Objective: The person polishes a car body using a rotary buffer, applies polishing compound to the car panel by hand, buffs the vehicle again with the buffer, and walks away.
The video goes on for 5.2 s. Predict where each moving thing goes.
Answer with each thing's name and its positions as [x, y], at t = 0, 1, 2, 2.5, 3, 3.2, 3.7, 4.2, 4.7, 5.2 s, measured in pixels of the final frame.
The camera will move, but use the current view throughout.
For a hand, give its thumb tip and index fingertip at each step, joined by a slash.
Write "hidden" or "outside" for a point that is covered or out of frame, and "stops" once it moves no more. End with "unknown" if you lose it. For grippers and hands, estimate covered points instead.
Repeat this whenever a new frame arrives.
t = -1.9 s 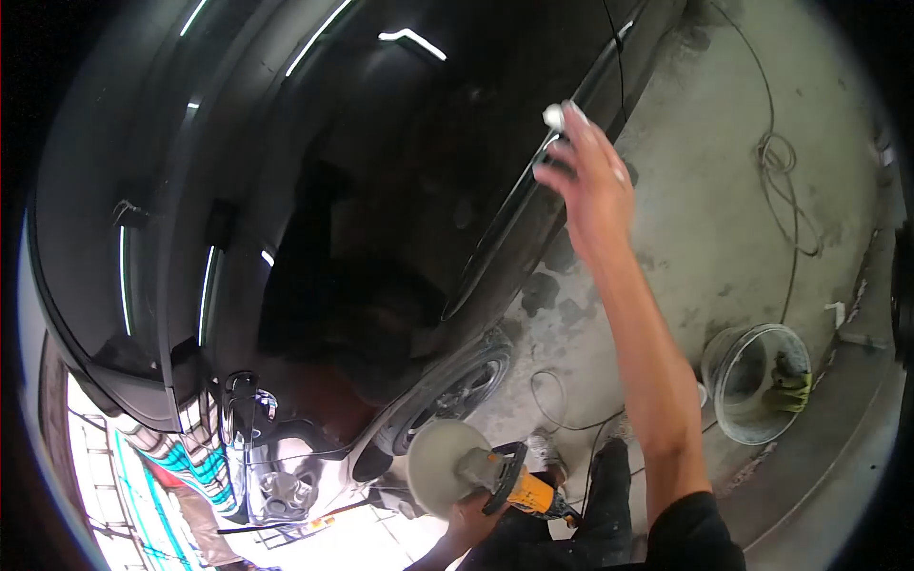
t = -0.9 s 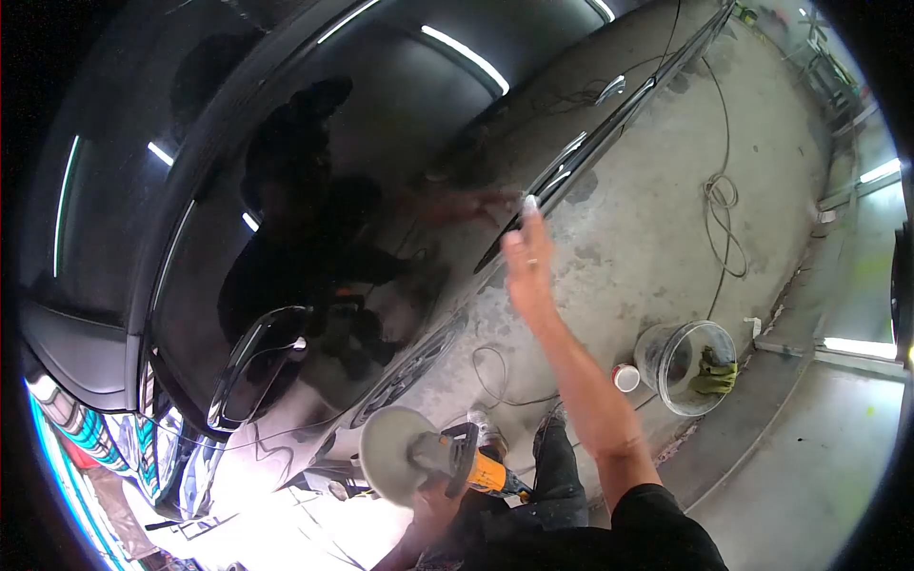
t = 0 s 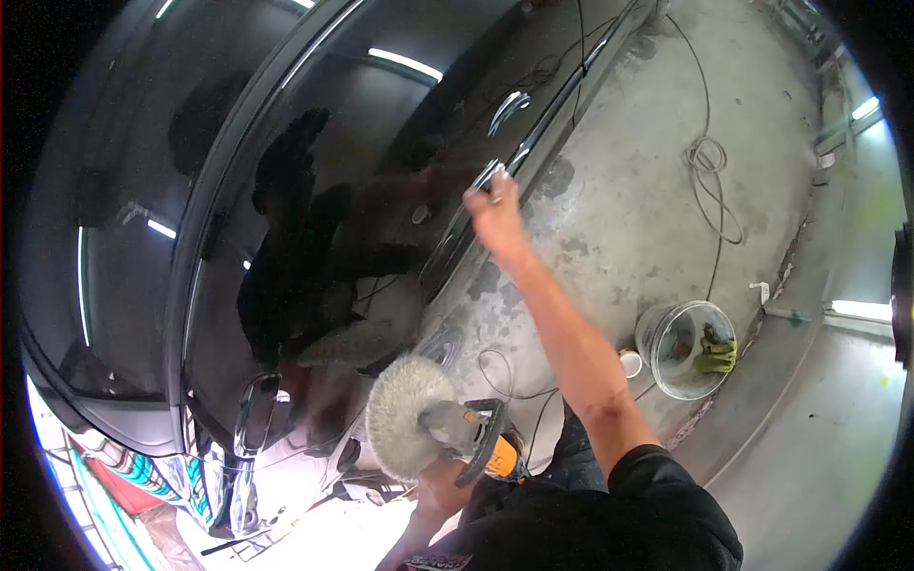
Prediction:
orange rotary buffer with white pad: [451, 428] [469, 416] [441, 401] [452, 379] [527, 346] [535, 349] [524, 351] [518, 348] [461, 357] [506, 286]
left hand: [482, 474]/[466, 477] [482, 475]/[469, 473] [469, 443]/[453, 447] [494, 416]/[481, 406] [538, 370]/[533, 362] [559, 373]/[544, 365] [545, 373]/[531, 365] [527, 386]/[520, 375] [500, 403]/[502, 393] [565, 323]/[571, 303]
right hand: [474, 193]/[493, 171] [498, 280]/[499, 259] [483, 493]/[489, 458] [482, 482]/[480, 451] [572, 448]/[551, 421] [568, 455]/[553, 426] [559, 460]/[546, 429] [549, 463]/[545, 421] [470, 471]/[469, 433] [483, 425]/[482, 384]

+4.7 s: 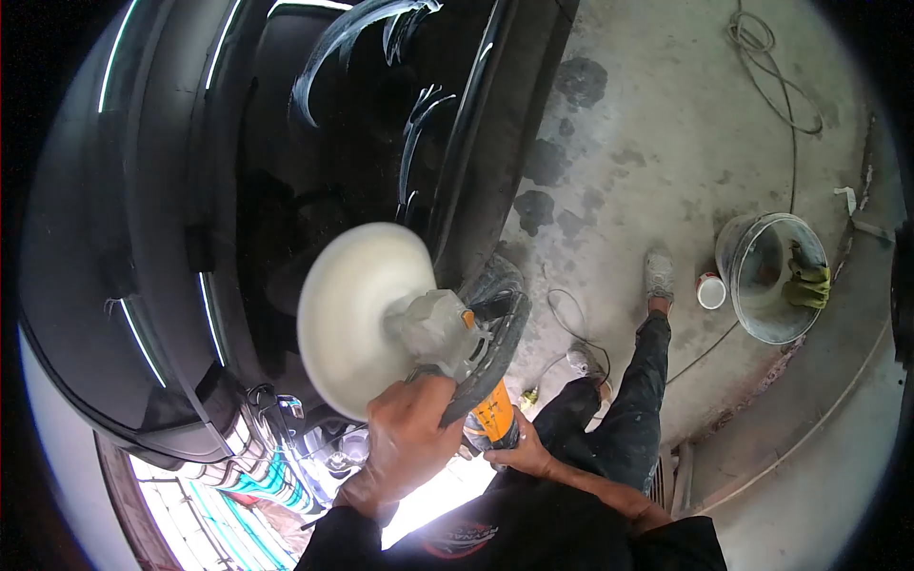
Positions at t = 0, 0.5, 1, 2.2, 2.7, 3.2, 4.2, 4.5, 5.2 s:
orange rotary buffer with white pad: [443, 335] [463, 245] [504, 113] [496, 93] [443, 302] [445, 291] [463, 171] [423, 344] [415, 415]
left hand: [456, 405]/[448, 397] [505, 302]/[496, 274] [581, 107]/[575, 76] [561, 100]/[548, 65] [471, 376]/[453, 358] [498, 354]/[482, 334] [530, 178]/[528, 164] [443, 417]/[434, 410] [427, 483]/[408, 479]
right hand: [483, 457]/[489, 411] [481, 413]/[486, 358] [501, 337]/[504, 297] [511, 317]/[513, 291] [475, 443]/[474, 410] [480, 443]/[474, 407] [513, 363]/[503, 347] [479, 457]/[473, 437] [472, 496]/[470, 464]

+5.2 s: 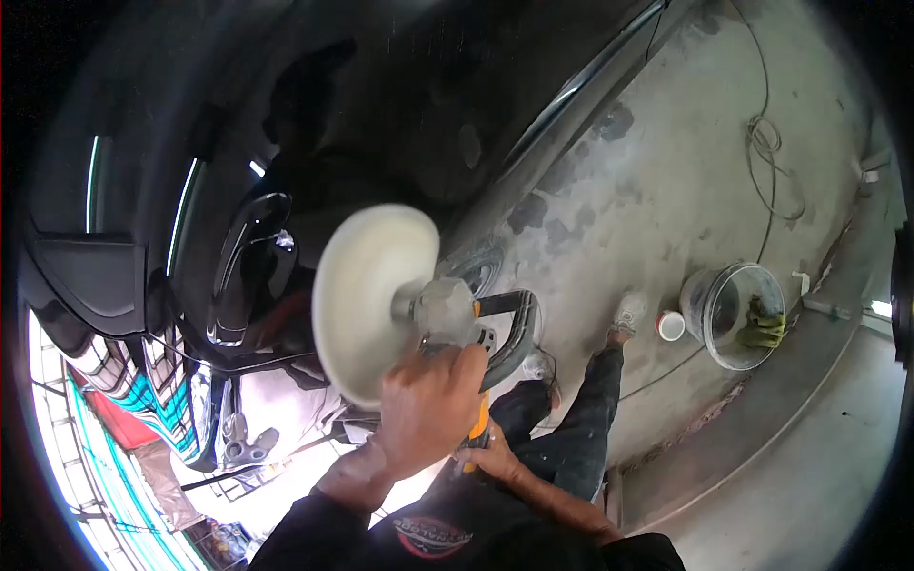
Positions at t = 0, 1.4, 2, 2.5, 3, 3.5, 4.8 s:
orange rotary buffer with white pad: [440, 321] [691, 32] [636, 63] [480, 261] [575, 160] [678, 37] [408, 376]
left hand: [479, 385]/[465, 370] [736, 27]/[729, 15] [702, 74]/[702, 47] [519, 320]/[503, 301] [642, 170]/[647, 143] [730, 33]/[727, 28] [411, 443]/[403, 438]
right hand: [457, 453]/[456, 416] [667, 152]/[656, 151] [612, 249]/[608, 228] [500, 423]/[503, 376] [554, 346]/[545, 316] [657, 158]/[642, 153] [467, 472]/[469, 426]

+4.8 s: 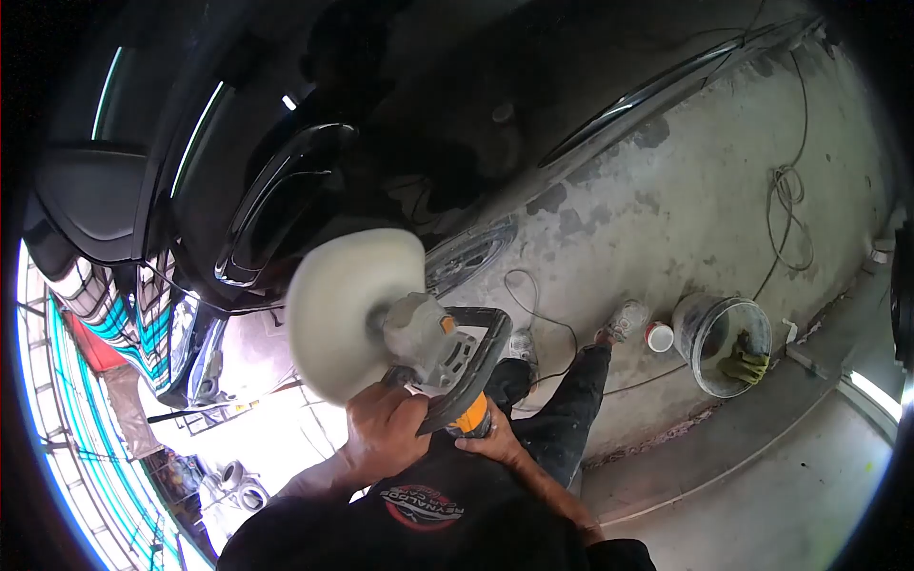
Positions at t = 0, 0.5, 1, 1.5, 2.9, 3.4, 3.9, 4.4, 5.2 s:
orange rotary buffer with white pad: [421, 340] [486, 271] [630, 155] [744, 62] [535, 217] [699, 110] [795, 70] [750, 76] [513, 249]
left hand: [425, 412]/[422, 408] [498, 366]/[492, 367] [713, 218]/[735, 200] [812, 96]/[823, 71] [588, 314]/[618, 300] [763, 142]/[776, 127] [822, 77]/[822, 65] [801, 115]/[803, 91] [545, 332]/[558, 309]
right hand: [456, 444]/[464, 398] [500, 418]/[512, 363] [587, 359]/[597, 304] [707, 239]/[699, 211] [550, 400]/[556, 339] [659, 286]/[656, 248] [767, 160]/[753, 153] [702, 222]/[695, 200] [544, 389]/[542, 339]

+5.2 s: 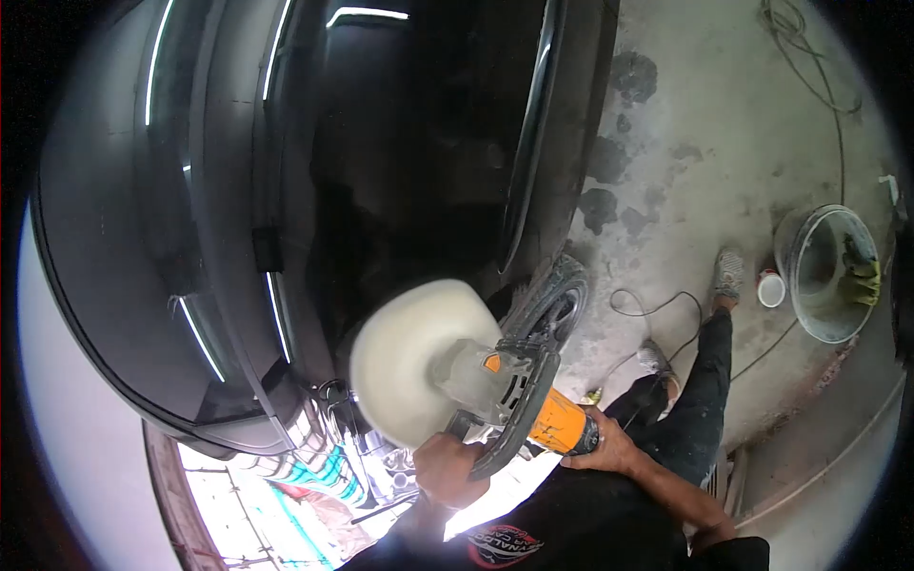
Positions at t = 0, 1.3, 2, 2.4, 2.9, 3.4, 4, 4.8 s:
orange rotary buffer with white pad: [478, 383] [461, 347] [530, 137] outside outside [506, 285] [455, 450] [466, 133]
left hand: [484, 457]/[477, 446] [478, 428]/[462, 415] [607, 157]/[566, 137] outside outside [531, 381]/[521, 355] [445, 544]/[440, 549] [481, 265]/[381, 207]
right hand: [563, 464]/[574, 410] [562, 422]/[568, 358] [588, 318]/[586, 269] [615, 190]/[605, 157] [622, 151]/[616, 147] [535, 440]/[540, 400] [520, 519]/[525, 479] [584, 403]/[590, 338]

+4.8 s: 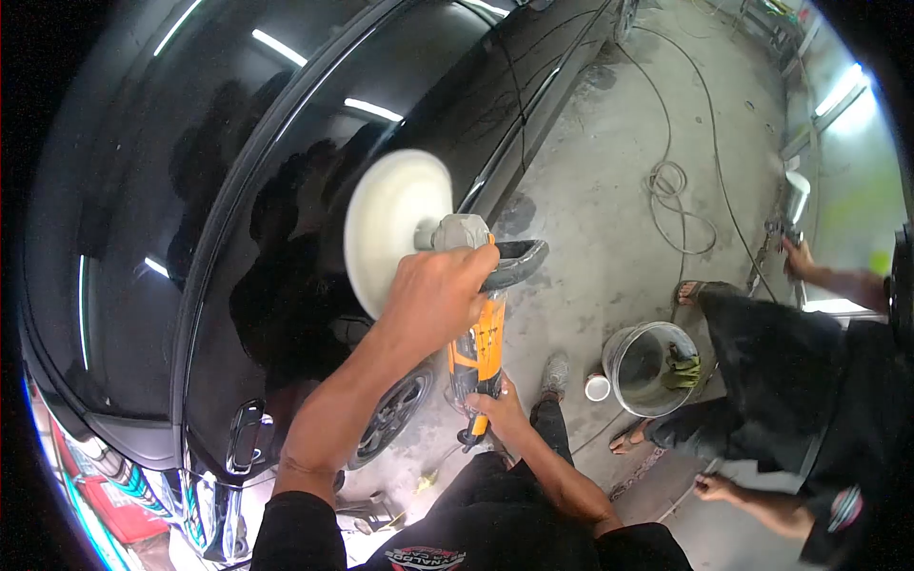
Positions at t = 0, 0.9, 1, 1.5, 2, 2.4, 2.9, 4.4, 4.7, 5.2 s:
orange rotary buffer with white pad: [457, 254] [523, 283] [524, 275] [460, 299] [363, 391] [340, 396] [326, 419] [532, 60] [489, 117] [336, 389]
left hand: [480, 294]/[473, 274] [564, 351]/[558, 338] [567, 351]/[549, 334] [466, 432]/[419, 412] [358, 526]/[321, 522] [316, 511]/[289, 505] [317, 504]/[291, 499] [552, 38]/[531, 34] [506, 101]/[476, 97] [326, 453]/[303, 462]
right hand: [467, 400]/[469, 369] [539, 430]/[535, 368] [540, 428]/[535, 379] [510, 463]/[520, 395] [461, 501]/[476, 428] [442, 500]/[456, 437] [443, 506]/[455, 436] [585, 194]/[587, 182] [568, 270]/[572, 243] [465, 467]/[466, 398]

